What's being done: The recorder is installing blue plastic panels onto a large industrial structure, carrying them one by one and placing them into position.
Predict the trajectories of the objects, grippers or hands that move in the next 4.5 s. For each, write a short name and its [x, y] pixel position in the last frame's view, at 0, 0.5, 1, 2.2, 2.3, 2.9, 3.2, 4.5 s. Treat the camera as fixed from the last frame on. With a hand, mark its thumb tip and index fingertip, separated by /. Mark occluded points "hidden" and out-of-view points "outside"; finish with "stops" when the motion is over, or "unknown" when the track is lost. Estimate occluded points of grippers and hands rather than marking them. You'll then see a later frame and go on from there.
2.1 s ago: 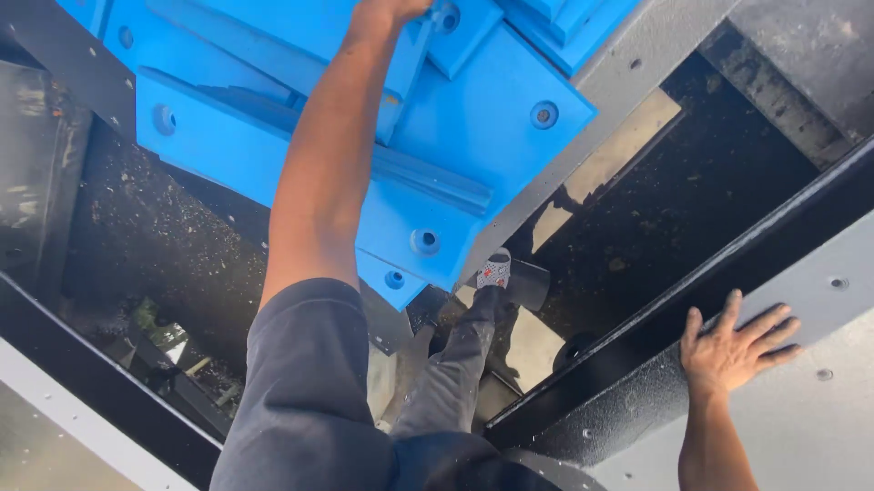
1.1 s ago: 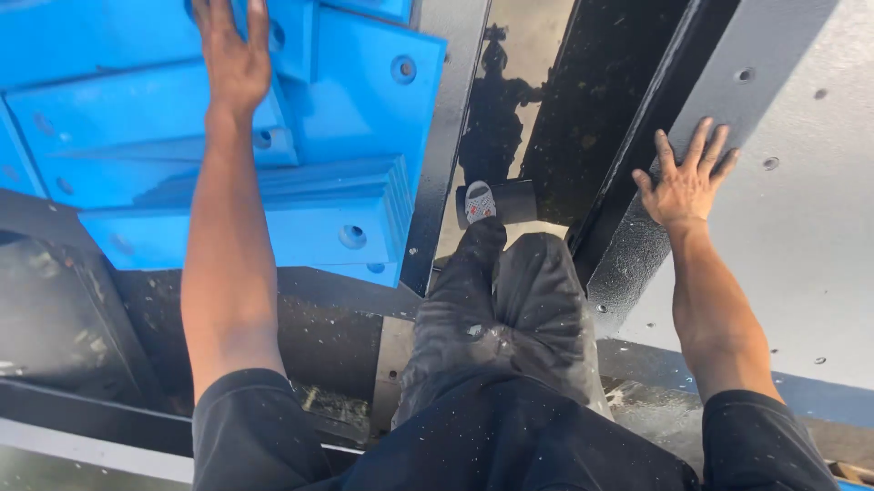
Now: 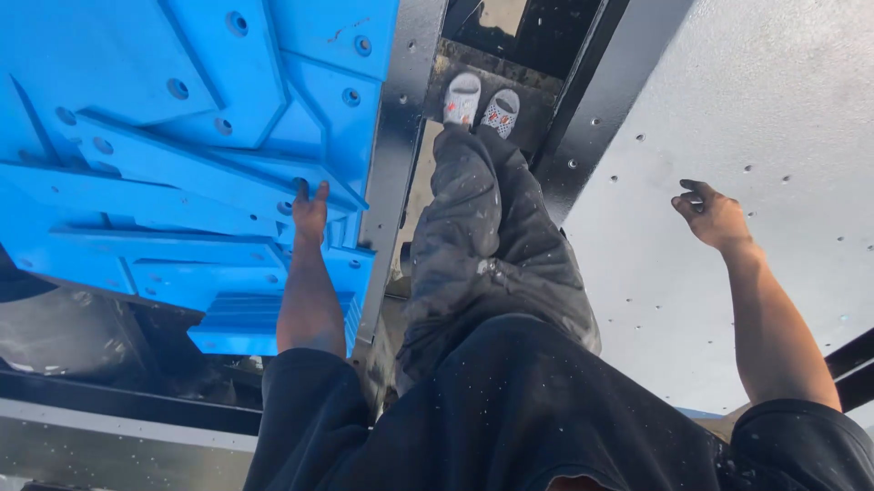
left hand: [327, 196]/[303, 193] [361, 220]/[355, 216] [323, 207]/[320, 201] [420, 247]/[403, 261] [430, 255]/[410, 262] [293, 275]/[288, 258] [60, 164]/[45, 142] unknown
right hand: [673, 202]/[684, 184] [663, 219]/[673, 199] [642, 262]/[652, 236] [676, 179]/[678, 153] [681, 181]/[683, 156] [672, 107]/[676, 80] outside unknown

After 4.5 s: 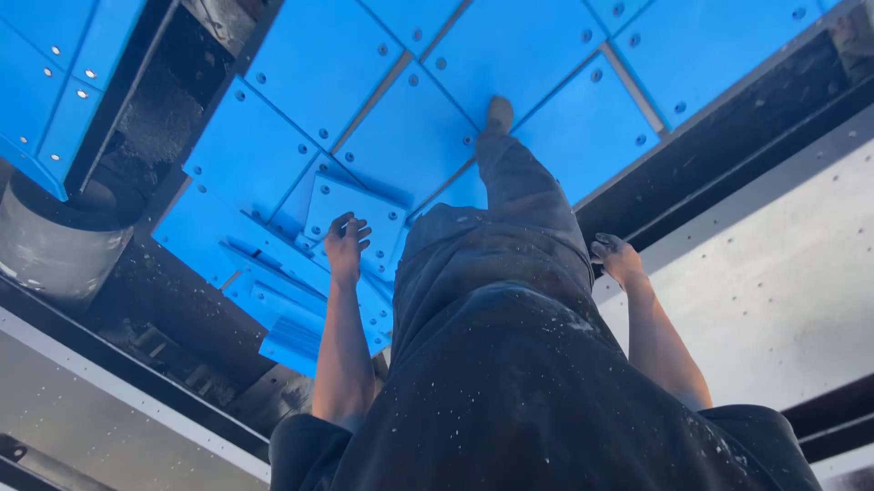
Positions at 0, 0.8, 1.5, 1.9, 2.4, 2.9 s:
left hand: [358, 222]/[358, 215] [344, 18]/[347, 27] outside outside unknown
right hand: [597, 237]/[598, 229] outside outside outside unknown

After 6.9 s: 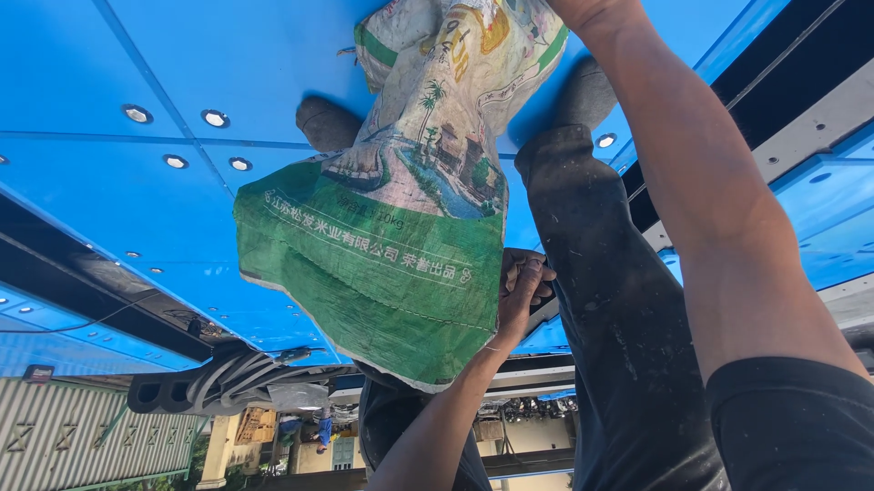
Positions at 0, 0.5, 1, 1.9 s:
green and white printed sack: hidden [340, 209] [294, 266] [359, 353]
handful of metal washers: hidden [613, 170] [421, 348] hidden
left hand: [532, 264]/[538, 261] [408, 335]/[437, 307] [592, 117]/[573, 157] [591, 380]/[556, 353]

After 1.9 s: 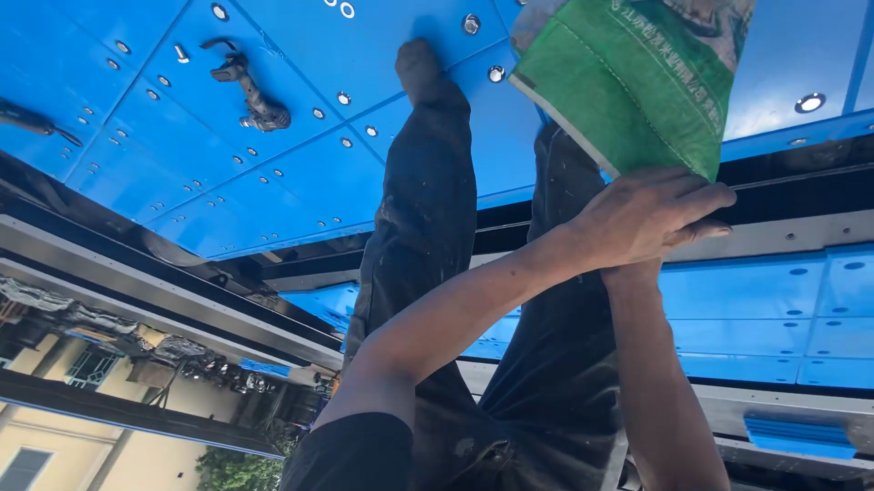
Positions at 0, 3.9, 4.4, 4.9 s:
green and white printed sack: [635, 82] [482, 62] stops
handful of metal washers: hidden [432, 158] [434, 157] [451, 175]
right hand: [617, 204]/[628, 185] [439, 149]/[433, 154] [439, 149]/[434, 153] [455, 160]/[453, 167]

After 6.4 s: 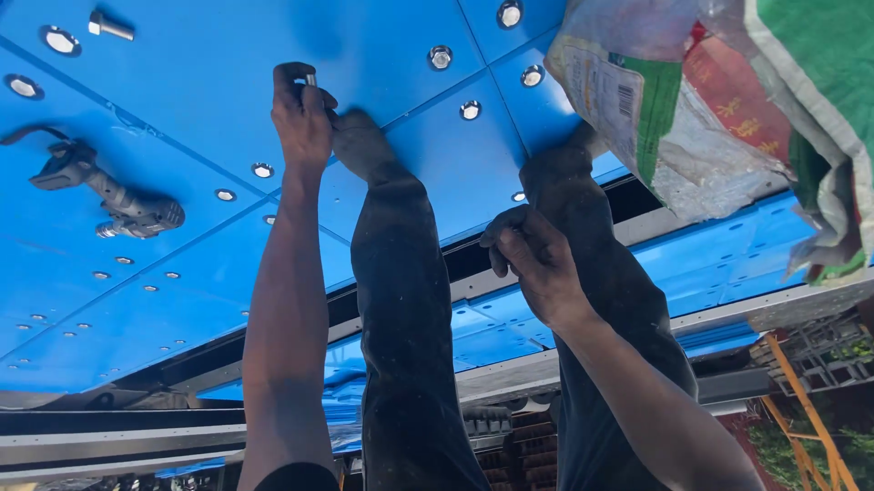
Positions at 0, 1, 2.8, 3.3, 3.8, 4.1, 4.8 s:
green and white printed sack: [717, 109] [717, 109] hidden hidden [624, 225] [602, 247] [563, 372]
left hand: [306, 89]/[312, 78] [205, 35]/[182, 39] outside outside unknown
right hand: [514, 235]/[504, 239] [690, 261]/[732, 249] unknown

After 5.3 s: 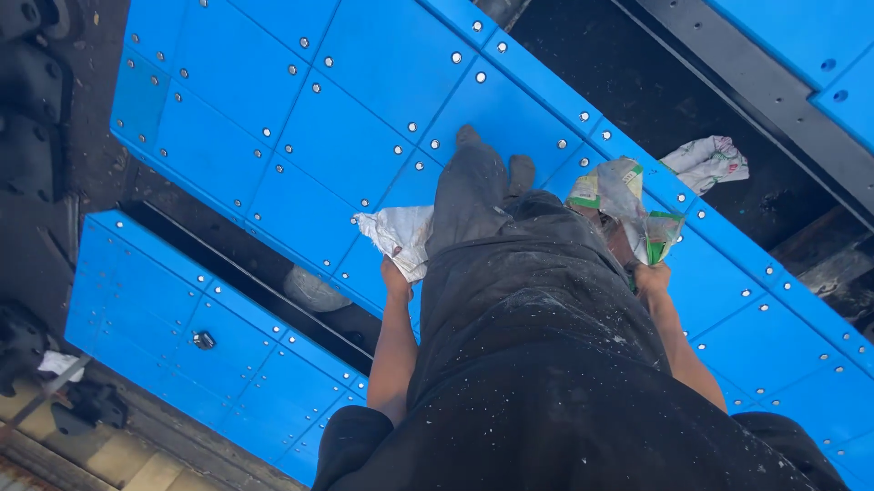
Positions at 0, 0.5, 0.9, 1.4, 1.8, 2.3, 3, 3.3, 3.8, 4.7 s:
green and white printed sack: [624, 211] [601, 213] [600, 202] [697, 79] outside outside outside outside outside outside
small white sack: [399, 236] [400, 114] outside outside outside outside outside outside outside outside
left hand: [398, 248]/[401, 241] [388, 121]/[383, 132] outside/[422, 0] outside outside outside outside outside outside outside
right hand: [628, 262]/[636, 255] [588, 253]/[598, 253] [578, 216]/[584, 222] [666, 82]/[668, 95] outside outside outside outside outside outside

